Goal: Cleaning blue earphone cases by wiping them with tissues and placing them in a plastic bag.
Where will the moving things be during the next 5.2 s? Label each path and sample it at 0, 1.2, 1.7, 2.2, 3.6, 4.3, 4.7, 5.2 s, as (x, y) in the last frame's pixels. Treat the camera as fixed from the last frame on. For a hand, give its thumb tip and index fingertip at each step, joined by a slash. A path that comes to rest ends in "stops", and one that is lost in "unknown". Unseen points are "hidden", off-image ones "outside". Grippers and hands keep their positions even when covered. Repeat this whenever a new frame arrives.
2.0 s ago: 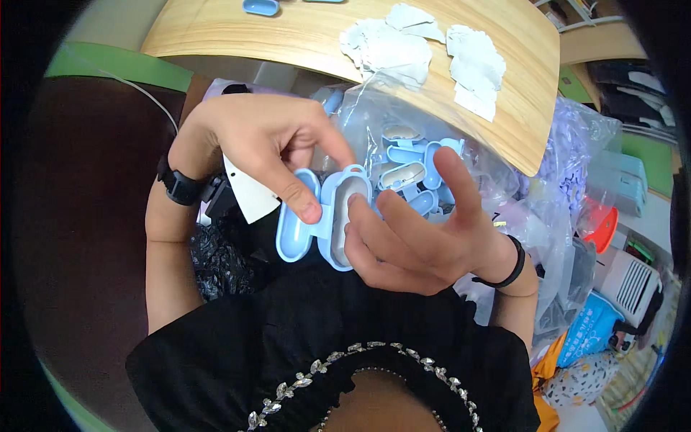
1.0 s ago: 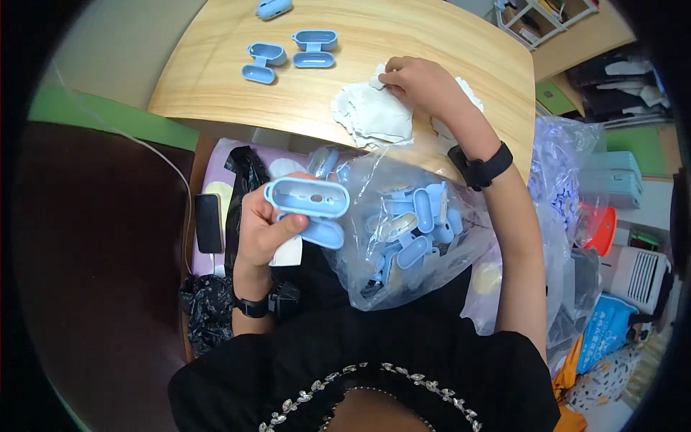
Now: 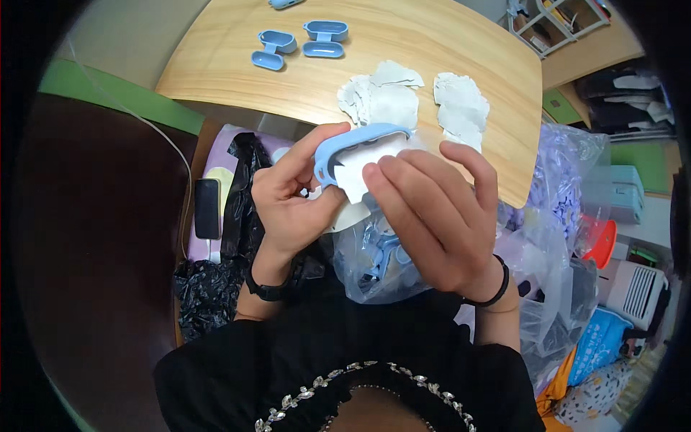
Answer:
blue earphone case: (324, 39) (324, 39) (324, 39) (321, 42) (361, 245) (347, 225) (300, 235) (300, 206)
small bunch of white tissues: (349, 217) (369, 216) (310, 104) hidden (333, 207) (311, 202) (263, 240) (265, 234)
white tissue piece: hidden hidden (408, 205) (446, 211) (390, 248) (364, 228) hidden hidden
left hand: (346, 174)/(337, 124) (343, 153)/(351, 128) (322, 64)/(311, 55) (320, 43)/(313, 26) (377, 218)/(425, 210) (352, 197)/(381, 191) (276, 246)/(327, 200) (276, 223)/(291, 174)
right hand: (395, 207)/(382, 176) (437, 243)/(436, 225) (426, 208)/(420, 201) (461, 216)/(456, 203) (400, 276)/(384, 281) (403, 268)/(379, 269) (425, 114)/(425, 101) (390, 127)/(391, 112)

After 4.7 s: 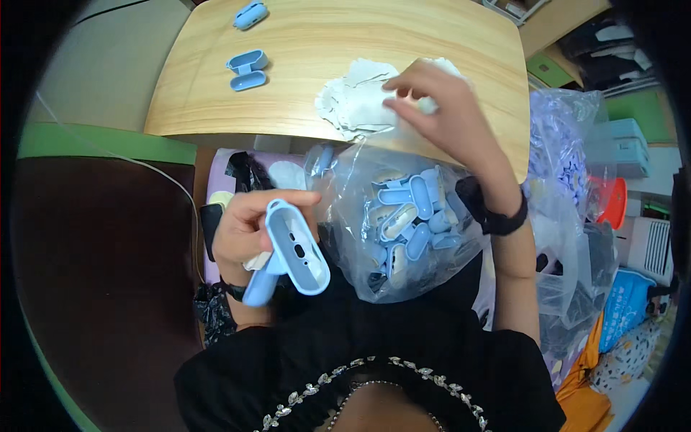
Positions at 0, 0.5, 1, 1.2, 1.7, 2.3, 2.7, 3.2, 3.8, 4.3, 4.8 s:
blue earphone case: (288, 252) (288, 221) (342, 190) (348, 175) (393, 170) (382, 172) (380, 178) (380, 176) (383, 201) hidden hidden
small bunch of white tissues: (257, 261) (264, 253) (316, 235) (348, 232) (375, 221) (366, 228) (361, 232) (362, 234) (362, 237) (307, 180) (268, 140)
white tissue piece: hidden hidden (393, 93) (375, 184) (395, 182) (385, 188) (380, 191) (378, 188) (375, 195) hidden hidden
white tissue piece: hidden hidden hidden (433, 143) (445, 169) (433, 164) (438, 167) (419, 169) (427, 181) (484, 202) (488, 206)
left hand: (268, 266)/(313, 211) (271, 241)/(279, 191) (332, 214)/(318, 167) (346, 199)/(334, 159) (372, 187)/(374, 159) (361, 189)/(355, 163) (353, 192)/(351, 168) (351, 191)/(352, 165) (366, 205)/(346, 162) (393, 236)/(395, 192) (236, 75)/(218, 70)
right hand: (397, 105)/(395, 92) (371, 124)/(369, 109) (410, 101)/(405, 92) (403, 216)/(392, 195) (411, 213)/(394, 188) (385, 217)/(376, 191) (394, 222)/(375, 205) (388, 230)/(361, 201) (432, 195)/(437, 152) (499, 194)/(496, 177) (486, 208)/(489, 200)

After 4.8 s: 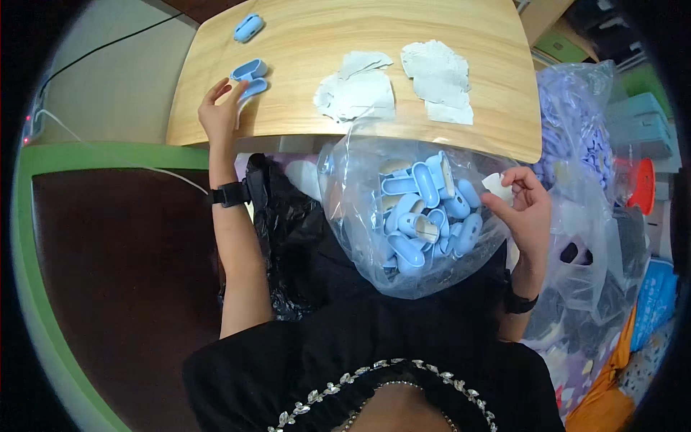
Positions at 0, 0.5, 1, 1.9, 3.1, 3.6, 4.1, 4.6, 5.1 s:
blue earphone case: (250, 79) (249, 83) (404, 155) (396, 165) (404, 161) (400, 143) (375, 117) (355, 210) (358, 220)
small bunch of white tissues: (268, 138) (247, 116) (370, 202) (397, 213) hidden hidden (387, 181) (466, 200) (363, 250)
white tissue piece: (498, 188) (524, 145) (505, 133) (432, 162) (395, 180) (402, 155) hidden hidden hidden
left hand: (242, 82)/(226, 80) (254, 94)/(237, 76) (407, 178)/(403, 119) (408, 186)/(396, 134) (396, 186)/(387, 142) (393, 166)/(380, 126) (380, 135)/(339, 99) (344, 166)/(401, 159) (367, 201)/(381, 193)
right hand: (494, 190)/(499, 181) (523, 133)/(508, 127) (499, 142)/(471, 139) (451, 175)/(458, 148) (429, 211)/(421, 177) (419, 195)/(397, 164) (389, 209)/(392, 188) (470, 197)/(471, 177) (392, 266)/(376, 257)

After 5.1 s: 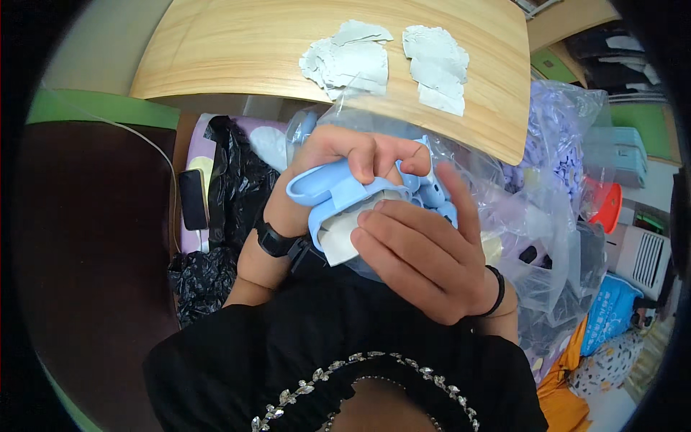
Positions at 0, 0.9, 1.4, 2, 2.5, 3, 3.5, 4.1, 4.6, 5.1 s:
blue earphone case: outside outside outside (341, 65) (393, 81) (370, 92) (347, 98) (266, 125) (336, 113) (354, 123)
white tissue piece: hidden hidden hidden (427, 75) (414, 119) (361, 124) (338, 128) (252, 131) hidden hidden
white tissue piece: hidden hidden hidden hidden hidden hidden hidden (352, 64) (331, 127) (346, 148)
left hand: (358, 178)/(373, 172) (328, 76)/(335, 104) outside (336, 120)/(341, 64) (402, 141)/(398, 78) (381, 134)/(375, 82) (347, 144)/(337, 96) (208, 129)/(266, 112) (315, 68)/(366, 87) (344, 90)/(378, 121)
right hand: (377, 254)/(364, 242) (411, 238)/(403, 227) (439, 211)/(433, 198) (426, 96)/(433, 90) (431, 161)/(440, 140) (380, 166)/(384, 133) (368, 157)/(364, 134) (359, 77)/(363, 68) (366, 149)/(357, 123) (378, 171)/(371, 140)

